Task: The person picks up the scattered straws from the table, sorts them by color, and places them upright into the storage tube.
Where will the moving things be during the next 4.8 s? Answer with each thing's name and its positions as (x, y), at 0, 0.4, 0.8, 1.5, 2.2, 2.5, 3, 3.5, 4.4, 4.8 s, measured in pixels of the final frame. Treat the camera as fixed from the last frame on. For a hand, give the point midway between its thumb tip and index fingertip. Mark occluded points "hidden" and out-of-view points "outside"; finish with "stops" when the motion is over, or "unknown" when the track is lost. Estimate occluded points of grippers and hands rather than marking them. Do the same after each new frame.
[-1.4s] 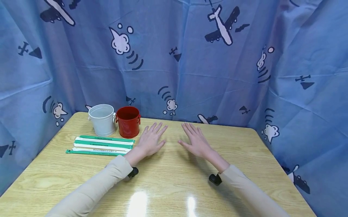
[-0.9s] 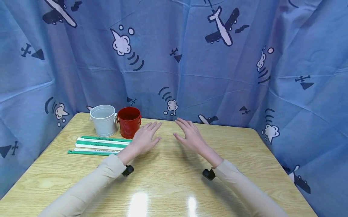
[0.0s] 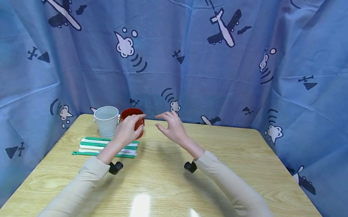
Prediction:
left hand: (151, 121) (142, 119) (127, 117) (111, 117) (99, 112) (100, 113) (103, 115) (107, 117) stops
right hand: (162, 121) (153, 119) (144, 121) (134, 123) (127, 129) (123, 134) (118, 142) (117, 151) (116, 156) (120, 155)

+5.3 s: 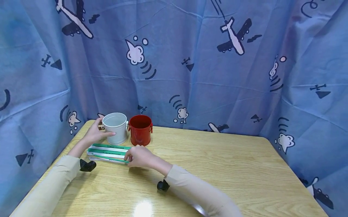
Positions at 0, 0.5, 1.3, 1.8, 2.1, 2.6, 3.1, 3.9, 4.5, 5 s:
green wrapped straw: (120, 160) (130, 157) (131, 141) (121, 127) (115, 117) (111, 108) (108, 99) (113, 102) (115, 107) (121, 114)
right hand: (133, 163) (141, 160) (142, 147) (131, 132) (126, 123) (120, 115) (118, 108) (121, 108) (121, 113) (122, 115)

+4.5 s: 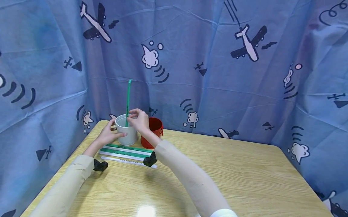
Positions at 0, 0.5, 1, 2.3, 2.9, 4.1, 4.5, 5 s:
green wrapped straw: (128, 108) (133, 116) stops
right hand: (134, 115) (135, 116) (136, 120) (138, 145) (139, 152) (138, 155) (140, 155) (146, 157)

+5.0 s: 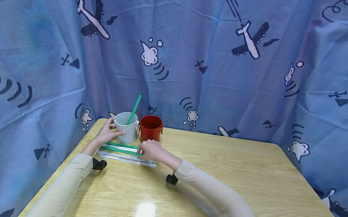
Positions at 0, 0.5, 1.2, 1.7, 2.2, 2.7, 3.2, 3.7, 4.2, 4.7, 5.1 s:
green wrapped straw: (130, 153) (135, 145) (130, 123) (126, 108) (126, 100) (126, 106) (130, 109) (134, 113) stops
right hand: (145, 156) (148, 149) (141, 130) (136, 116) (133, 107) (132, 110) (135, 115) (137, 115) (137, 122) (136, 130) (135, 139)

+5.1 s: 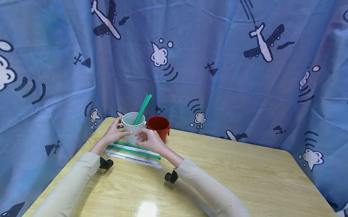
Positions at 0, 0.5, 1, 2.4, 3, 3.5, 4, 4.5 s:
green wrapped straw: (133, 153) (133, 153) (133, 152) (138, 155) (143, 144) (136, 123) (134, 106) (139, 102)
right hand: (142, 140) (142, 149) (143, 152) (149, 157) (153, 145) (145, 125) (142, 111) (146, 104)

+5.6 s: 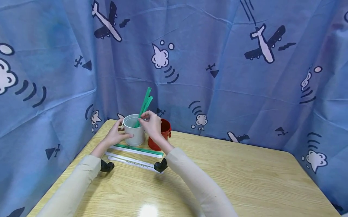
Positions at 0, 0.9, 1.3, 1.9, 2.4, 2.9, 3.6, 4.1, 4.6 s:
green wrapped straw: (136, 149) (136, 149) (136, 149) (137, 150) (139, 154) (140, 155) (148, 152) (142, 132) (143, 110)
right hand: (146, 117) (144, 131) (142, 145) (144, 152) (147, 155) (148, 155) (153, 152) (150, 133) (150, 113)

